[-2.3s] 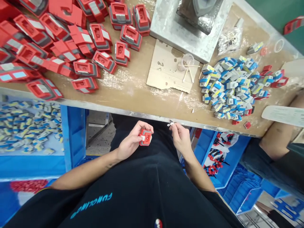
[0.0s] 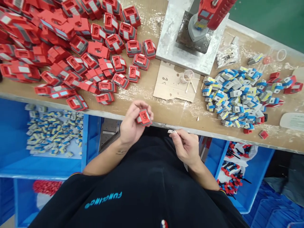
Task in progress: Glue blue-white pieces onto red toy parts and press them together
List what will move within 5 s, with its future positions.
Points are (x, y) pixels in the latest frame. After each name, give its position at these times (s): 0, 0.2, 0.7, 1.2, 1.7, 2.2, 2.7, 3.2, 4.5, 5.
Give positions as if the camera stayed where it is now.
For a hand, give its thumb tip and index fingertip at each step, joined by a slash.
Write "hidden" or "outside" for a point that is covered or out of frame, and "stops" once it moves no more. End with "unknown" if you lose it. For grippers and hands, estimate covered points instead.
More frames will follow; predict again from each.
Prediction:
red toy boat hull with grey trim: (144, 117) (150, 124) (148, 127) (145, 132) (143, 137) (144, 142) (142, 138) (141, 138) (145, 145) (149, 146)
white craft knife: (172, 132) (164, 132) (160, 132) (155, 137) (152, 142) (153, 147) (151, 143) (150, 142) (150, 151) (153, 150)
left hand: (141, 106)/(146, 108) (148, 116)/(150, 114) (146, 128)/(147, 119) (137, 125)/(143, 125) (137, 128)/(143, 132) (140, 133)/(143, 138) (135, 130)/(138, 135) (133, 130)/(135, 134) (141, 135)/(144, 139) (152, 132)/(151, 137)
right hand: (171, 132)/(168, 139) (165, 133)/(162, 139) (158, 133)/(157, 139) (154, 138)/(155, 147) (151, 143)/(152, 148) (150, 148)/(154, 155) (150, 145)/(152, 152) (149, 143)/(151, 150) (154, 152)/(153, 154) (157, 152)/(158, 152)

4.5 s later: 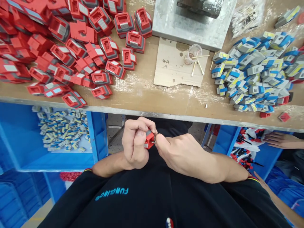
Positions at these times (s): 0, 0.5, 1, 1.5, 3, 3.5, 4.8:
red toy boat hull with grey trim: (149, 140) (154, 140) (157, 146) (159, 154) stops
left hand: (144, 129)/(148, 133) (156, 125)/(155, 130) (168, 132)/(163, 135) (170, 143)/(165, 143) (168, 148)/(168, 144) stops
right hand: (160, 145)/(159, 147) (163, 145)/(165, 144) (169, 146)/(170, 147) (170, 155)/(175, 159) (170, 152)/(174, 152) (172, 153)/(175, 154) (170, 154)/(174, 155)

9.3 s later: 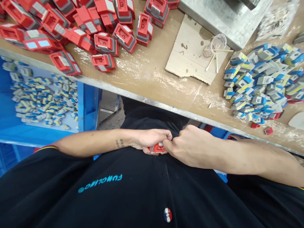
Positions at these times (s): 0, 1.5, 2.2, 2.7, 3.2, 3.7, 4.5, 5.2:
red toy boat hull with grey trim: (158, 148) (181, 115) (86, 100) (181, 13) outside (214, 1) (214, 28) (215, 40)
white craft knife: hidden (199, 120) (208, 100) (212, 102) stops
wooden cotton swab: (224, 51) hidden hidden hidden hidden (228, 41) (283, 13) (254, 21)
left hand: (167, 144)/(169, 143) (200, 124)/(194, 117) (105, 99)/(103, 94) (186, 17)/outside outside (213, 32)/outside (215, 48)/(226, 16) (216, 57)/(228, 30)
right hand: (171, 144)/(174, 146) (202, 123)/(198, 126) (210, 101)/(209, 96) (231, 66)/(233, 58) (228, 36)/(214, 46) (232, 37)/(227, 42) outside (268, 23)/(274, 34)

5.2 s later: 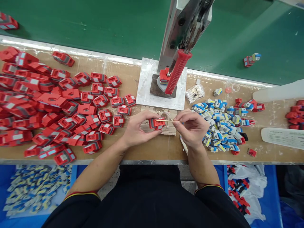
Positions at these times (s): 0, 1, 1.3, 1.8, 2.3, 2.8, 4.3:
red toy boat hull with grey trim: (157, 124) (151, 117) (154, 118) (154, 119) (152, 118) (140, 107) (160, 127)
blue-white toy cabin piece: hidden hidden hidden hidden hidden (198, 109) (167, 125)
left hand: (163, 130)/(161, 119) (156, 120)/(155, 114) (158, 122)/(158, 116) (158, 123)/(158, 117) (156, 122)/(155, 116) (147, 116)/(138, 102) (161, 127)/(164, 131)
right hand: (173, 121)/(178, 125) (169, 116)/(170, 120) (173, 120)/(178, 124) (170, 120)/(175, 124) (170, 118)/(171, 122) (199, 110)/(199, 108) (167, 120)/(170, 124)

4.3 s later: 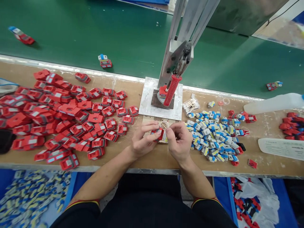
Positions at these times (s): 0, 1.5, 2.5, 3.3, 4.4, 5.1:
red toy boat hull with grey trim: (159, 134) (180, 163) (163, 153) (187, 122) (137, 90) (158, 92)
blue-white toy cabin piece: (165, 132) (183, 177) (165, 166) (157, 139) (138, 105) (157, 99)
red-handled press lever: (171, 91) (171, 91) (171, 91) hidden outside outside
assembled red toy boat with blue-white cabin: (163, 91) (163, 91) (163, 91) hidden (235, 105) (216, 74)
left hand: (160, 135)/(162, 137) (183, 185)/(180, 159) (163, 173)/(161, 146) unknown
right hand: (165, 127)/(167, 131) (215, 170)/(177, 153) (187, 167)/(166, 149) unknown

